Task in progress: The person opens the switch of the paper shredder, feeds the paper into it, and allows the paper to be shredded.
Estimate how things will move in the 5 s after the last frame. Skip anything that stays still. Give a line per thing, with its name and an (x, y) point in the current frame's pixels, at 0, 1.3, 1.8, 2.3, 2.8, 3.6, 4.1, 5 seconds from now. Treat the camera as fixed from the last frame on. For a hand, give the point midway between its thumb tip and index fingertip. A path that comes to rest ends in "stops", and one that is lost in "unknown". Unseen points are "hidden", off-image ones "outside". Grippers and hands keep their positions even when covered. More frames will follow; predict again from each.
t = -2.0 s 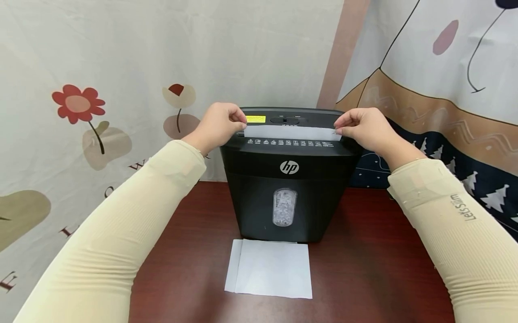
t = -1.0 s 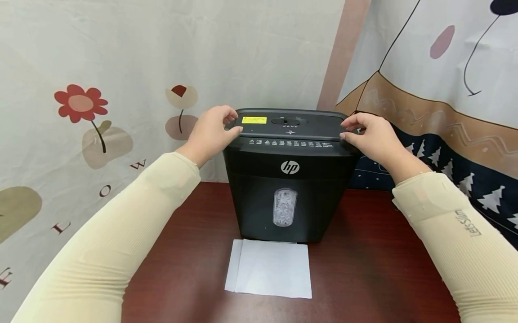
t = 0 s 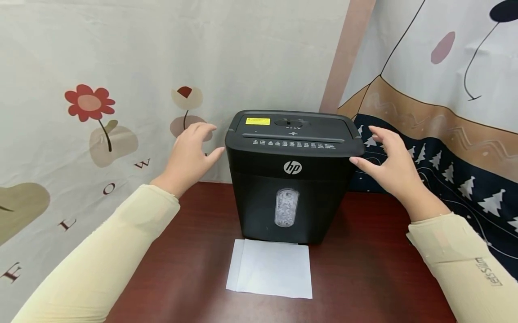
left hand: (211, 139) (204, 189) (210, 210) (214, 223) (220, 231) (230, 242) (232, 246) (234, 250)
right hand: (355, 142) (353, 190) (345, 207) (340, 220) (333, 228) (322, 242) (313, 248) (306, 254)

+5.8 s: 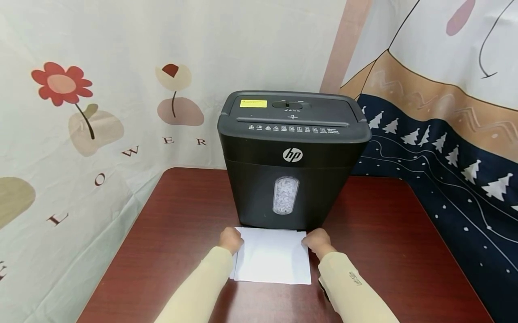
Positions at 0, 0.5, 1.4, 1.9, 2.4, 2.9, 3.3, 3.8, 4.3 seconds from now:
blank white paper sheet: (274, 256) (272, 257) (276, 252) (277, 248) (282, 242) (286, 232) (288, 225) (291, 211) (297, 191)
left hand: (230, 242) (233, 241) (234, 238) (232, 236) (234, 230) (235, 222) (233, 212) (230, 199) (227, 180)
right hand: (300, 244) (299, 243) (304, 238) (307, 235) (314, 228) (323, 218) (330, 211) (338, 196) (351, 173)

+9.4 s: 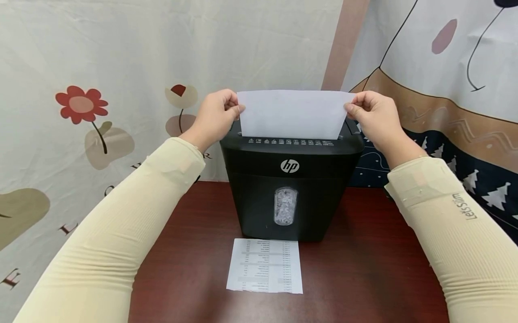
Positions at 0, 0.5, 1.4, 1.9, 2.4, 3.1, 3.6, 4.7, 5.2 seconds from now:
blank white paper sheet: (293, 117) (294, 122) (292, 132) hidden hidden hidden hidden hidden hidden
left hand: (234, 110) (237, 119) (234, 122) (230, 123) (218, 131) (204, 149) (197, 176) (212, 232) (214, 239)
right hand: (339, 106) (337, 118) (333, 125) (339, 123) (350, 127) (355, 150) (355, 171) (336, 217) (331, 230)

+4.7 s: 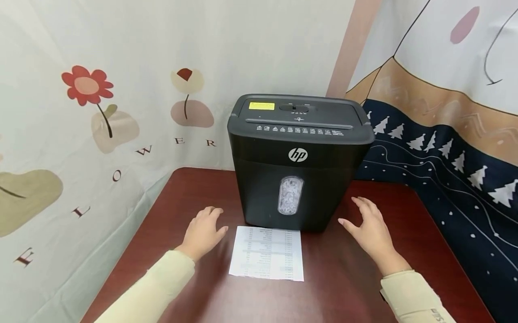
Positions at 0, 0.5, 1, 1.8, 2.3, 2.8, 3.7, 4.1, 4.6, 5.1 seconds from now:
printed paper sheet: (267, 253) (267, 253) (267, 253) (267, 253) (267, 250) (269, 250) (270, 255) (271, 258) (273, 257) (277, 247)
left hand: (217, 220) (218, 226) (220, 231) (228, 243) (228, 244) (231, 243) (226, 248) (230, 252) (232, 252) (234, 243)
right hand: (341, 209) (335, 222) (326, 231) (307, 242) (300, 248) (293, 251) (296, 253) (296, 256) (299, 254) (305, 248)

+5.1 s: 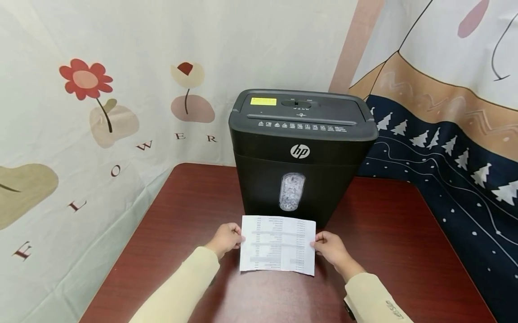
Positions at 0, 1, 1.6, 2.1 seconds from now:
printed paper sheet: (278, 244) (285, 227) (288, 215) (293, 205)
left hand: (235, 239) (236, 222) (235, 212) (234, 200)
right hand: (306, 245) (317, 232) (325, 220) (332, 210)

